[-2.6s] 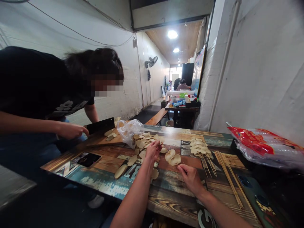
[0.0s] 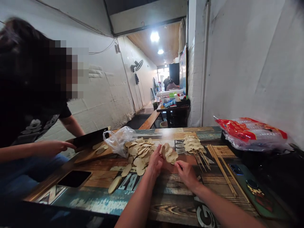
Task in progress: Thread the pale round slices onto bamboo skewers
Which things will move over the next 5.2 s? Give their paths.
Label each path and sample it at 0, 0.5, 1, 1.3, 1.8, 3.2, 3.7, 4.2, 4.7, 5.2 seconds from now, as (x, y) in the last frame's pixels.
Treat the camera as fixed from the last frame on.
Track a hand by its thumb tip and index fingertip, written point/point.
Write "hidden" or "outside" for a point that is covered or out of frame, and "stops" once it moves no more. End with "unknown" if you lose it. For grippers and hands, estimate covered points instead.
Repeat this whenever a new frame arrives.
bamboo skewer with many pale slices: (170, 154) (176, 149) (175, 150) (175, 150) (174, 150) (165, 159) stops
left hand: (161, 144)/(162, 146) (160, 157)/(164, 154) (157, 152)/(159, 152) (158, 153)/(160, 154) (153, 143)/(152, 143) (148, 144)/(146, 145) (149, 143)/(147, 143) (153, 144)/(150, 142) (152, 145)/(149, 144) (151, 146)/(149, 145)
right hand: (176, 163)/(174, 168) (181, 159)/(178, 164) (181, 159)/(178, 164) (181, 159)/(178, 164) (180, 159)/(177, 163) (175, 169)/(174, 177) (174, 170)/(173, 177) (175, 168)/(173, 175) (175, 168)/(174, 175) (174, 169)/(174, 177)

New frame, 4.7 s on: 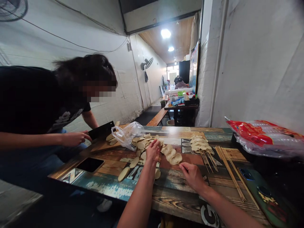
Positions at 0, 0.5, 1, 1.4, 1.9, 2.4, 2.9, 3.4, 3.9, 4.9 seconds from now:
bamboo skewer with many pale slices: (171, 155) (171, 156) (172, 155) (172, 154) (173, 155) (172, 153) (171, 154) (174, 148) (177, 149) (173, 154)
left hand: (159, 141)/(156, 140) (158, 142)/(156, 141) (161, 142)/(159, 141) (161, 141)/(159, 141) (163, 141)/(160, 141) (161, 140)/(161, 141) (163, 140)/(164, 141) (163, 142)/(164, 142) unknown
right hand: (181, 165)/(179, 172) (180, 166)/(179, 174) (180, 165)/(179, 172) (181, 164)/(179, 171) (181, 165)/(181, 173) (179, 164)/(178, 170) (179, 164)/(178, 171) (182, 161)/(181, 161) (183, 158)/(180, 162) (181, 165)/(179, 170)

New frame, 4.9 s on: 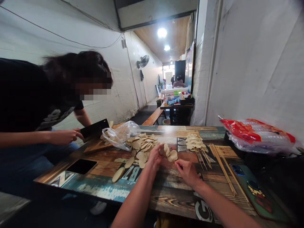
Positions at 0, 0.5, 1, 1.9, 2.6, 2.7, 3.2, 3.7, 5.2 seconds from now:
bamboo skewer with many pale slices: (169, 153) (172, 149) (195, 141) hidden hidden hidden hidden hidden hidden
bunch of bare bamboo skewers: (222, 168) (222, 168) (221, 167) (218, 166) (204, 164) (203, 166) (194, 157) (183, 158) (194, 161)
left hand: (163, 144)/(162, 144) (161, 141)/(163, 144) (175, 159)/(174, 155) (162, 153)/(162, 151) (207, 154)/(208, 161) (203, 152)/(204, 159) (189, 145)/(190, 150) (188, 155)/(186, 154) (173, 156)/(174, 156)
right hand: (176, 163)/(175, 168) (181, 158)/(178, 162) (208, 141)/(208, 145) (220, 168)/(224, 173) (204, 172)/(204, 179) (203, 176)/(205, 185) (200, 168)/(201, 175) (237, 159)/(236, 161) (185, 157)/(180, 158)

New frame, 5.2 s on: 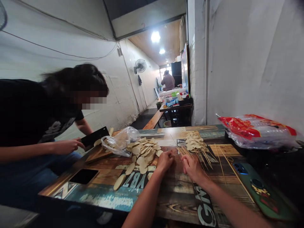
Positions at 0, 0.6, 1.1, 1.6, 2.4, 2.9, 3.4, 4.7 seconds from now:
bamboo skewer with a few pale slices: hidden hidden hidden hidden hidden (179, 154) (169, 157) (169, 157)
pale round slice: hidden hidden hidden hidden hidden (165, 144) (156, 143) (160, 143)
left hand: (173, 159)/(174, 158) (159, 155)/(163, 153) (164, 154)/(164, 153) (167, 160)/(168, 159) (169, 159)/(167, 160) (168, 146)/(165, 143) (157, 142)/(155, 143) (160, 142)/(158, 142)
right hand: (184, 159)/(180, 161) (186, 159)/(182, 162) (186, 159)/(182, 162) (187, 159)/(182, 162) (187, 159)/(182, 162) (182, 161)/(179, 162) (177, 167)/(172, 163) (178, 167)/(173, 166)

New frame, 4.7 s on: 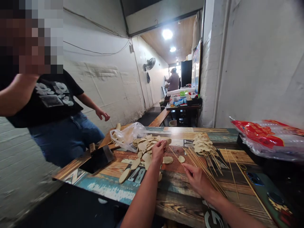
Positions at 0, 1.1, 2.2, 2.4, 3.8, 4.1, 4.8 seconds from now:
bamboo skewer with a few pale slices: (177, 157) (176, 157) (180, 157) (182, 156) (187, 155) (187, 154) (178, 161)
pale round slice: (167, 142) (167, 143) (174, 144) (180, 147) hidden hidden hidden
left hand: (167, 141)/(166, 141) (168, 141)/(166, 143) (174, 143)/(172, 143) (178, 146)/(177, 145) (159, 150)/(157, 153) (162, 148)/(163, 149) unknown
right hand: (185, 168)/(180, 167) (184, 168)/(178, 165) (185, 166)/(179, 164) (187, 164)/(182, 163) (191, 160)/(188, 164) (191, 160)/(188, 164) (185, 167)/(183, 173)

